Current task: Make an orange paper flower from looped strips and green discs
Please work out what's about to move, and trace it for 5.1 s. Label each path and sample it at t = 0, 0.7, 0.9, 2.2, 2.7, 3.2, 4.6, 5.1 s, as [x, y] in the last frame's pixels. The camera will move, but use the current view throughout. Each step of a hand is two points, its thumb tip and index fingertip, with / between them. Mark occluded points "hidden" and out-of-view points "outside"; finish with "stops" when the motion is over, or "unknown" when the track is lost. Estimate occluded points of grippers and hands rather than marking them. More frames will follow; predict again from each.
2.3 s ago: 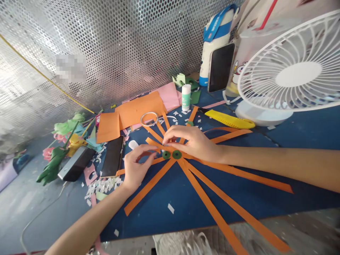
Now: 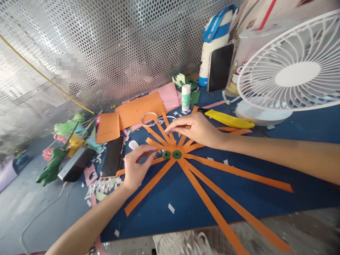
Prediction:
left hand: [154, 152]/[158, 150] [154, 153]/[158, 151] [154, 153]/[158, 151] [158, 155]/[160, 157] [160, 156]/[164, 159] [155, 153]/[160, 154] [154, 152]/[158, 153] [155, 150]/[158, 151]
right hand: [170, 129]/[165, 133] [173, 121]/[194, 125] [175, 118]/[184, 125] [163, 154]/[163, 152] [164, 153]/[166, 157] [167, 148]/[168, 141] [188, 161]/[194, 161] unknown

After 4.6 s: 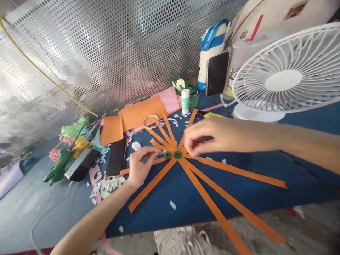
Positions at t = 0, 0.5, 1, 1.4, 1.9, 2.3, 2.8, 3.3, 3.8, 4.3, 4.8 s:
thin white tape roll: [151, 121] [151, 121] [151, 121] [149, 121] [159, 130] [162, 136] [161, 132] [161, 134] [161, 135] [167, 129] hidden
left hand: [156, 153]/[160, 153] [157, 151]/[159, 151] [157, 152]/[160, 152] [156, 151]/[158, 152] [150, 147]/[152, 148] [159, 153]/[161, 154] [160, 152]/[162, 154] [159, 151]/[161, 153] [159, 151]/[161, 152] [153, 146]/[152, 146] [155, 148]/[157, 147]

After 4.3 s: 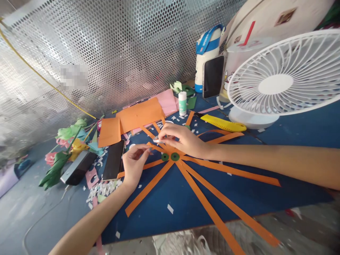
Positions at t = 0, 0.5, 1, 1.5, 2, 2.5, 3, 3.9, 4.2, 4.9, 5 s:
thin white tape roll: [165, 132] hidden hidden hidden hidden [163, 126] [164, 123] [163, 118] [164, 118] [172, 126] [172, 125]
left hand: [151, 148]/[150, 148] [152, 151]/[155, 150] [154, 153]/[157, 150] [155, 152]/[157, 157] [155, 155]/[159, 159] [152, 152]/[157, 152] [153, 153]/[157, 151] [153, 152]/[157, 151] [152, 152]/[157, 152] [155, 152]/[153, 148] [155, 152]/[155, 151]
right hand: [161, 140]/[162, 143] [158, 145]/[159, 147] [159, 146]/[160, 147] [160, 148]/[161, 150] [163, 133]/[166, 137] [167, 131]/[156, 130] [170, 127]/[152, 124] [175, 131]/[159, 125] [175, 129]/[154, 126] [159, 150]/[160, 151] [159, 149]/[160, 150]

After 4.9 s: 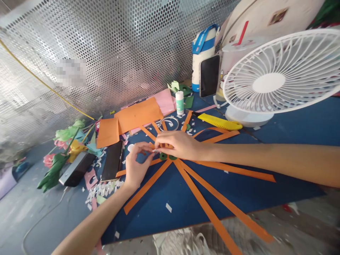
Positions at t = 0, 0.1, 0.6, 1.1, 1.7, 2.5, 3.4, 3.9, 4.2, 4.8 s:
left hand: [153, 152]/[151, 147] [153, 152]/[153, 151] [153, 153]/[154, 153] [152, 152]/[155, 152] [152, 152]/[156, 152] [153, 152]/[158, 153] [152, 151]/[157, 153] [151, 152]/[155, 153] [147, 150]/[151, 149] [148, 152]/[152, 150]
right hand: [156, 150]/[158, 150] [157, 149]/[158, 150] [156, 150]/[155, 151] [156, 148]/[153, 148] [157, 148]/[155, 148] [158, 147]/[156, 149] [158, 149]/[156, 149] [160, 140]/[160, 142] [173, 131]/[176, 133] [164, 155]/[163, 153]

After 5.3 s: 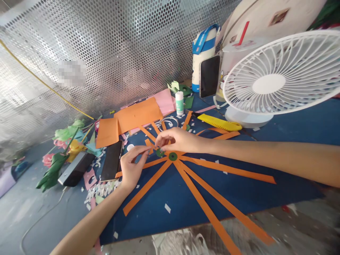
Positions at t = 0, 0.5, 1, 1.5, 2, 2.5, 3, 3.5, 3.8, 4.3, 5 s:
green paper disc: [160, 152] [156, 153] [156, 155] [155, 155] [153, 155] [153, 156] [153, 155] [155, 156] [154, 153] [147, 150] [150, 150]
left hand: [148, 151]/[152, 150] [149, 151]/[138, 137] [150, 150]/[139, 141] [151, 150]/[140, 142] [149, 151]/[139, 145] [149, 150]/[139, 144] [149, 151]/[141, 145] [153, 153]/[143, 147] [152, 152]/[141, 144] [146, 147]/[140, 139] [149, 150]/[152, 145]
right hand: [160, 149]/[155, 147] [158, 152]/[160, 149] [157, 154]/[159, 151] [156, 154]/[161, 152] [153, 157]/[160, 153] [153, 155]/[160, 153] [153, 155]/[159, 153] [154, 156]/[160, 156] [158, 152]/[156, 154] [149, 131]/[146, 128] [156, 130]/[149, 133]

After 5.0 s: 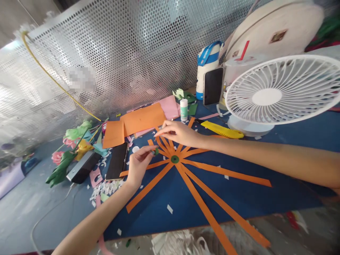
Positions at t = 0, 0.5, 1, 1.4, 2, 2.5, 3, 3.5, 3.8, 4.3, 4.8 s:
thin white tape roll: [173, 130] [173, 130] [168, 130] [163, 123] [158, 141] [158, 141] [163, 136] [165, 133] [165, 133] [167, 130] [168, 127]
orange paper strip: [158, 138] [157, 142] [156, 145] [156, 145] [156, 149] [156, 149] [156, 147] stops
left hand: [155, 152]/[157, 148] [156, 153]/[157, 149] [153, 150]/[152, 150] [153, 151]/[151, 150] [153, 151]/[152, 149] [155, 152]/[155, 150] [154, 150]/[154, 151] [156, 154]/[159, 153] [158, 155]/[160, 153] [156, 154]/[159, 159] [156, 154]/[159, 155]
right hand: [162, 134]/[154, 136] [161, 150]/[156, 154] [166, 138]/[164, 135] [168, 128]/[166, 127] [162, 149]/[157, 144] [162, 149]/[157, 145] [162, 142]/[162, 146] [160, 147]/[161, 150] [161, 148]/[161, 152] [162, 151]/[164, 152] [169, 126]/[166, 129]

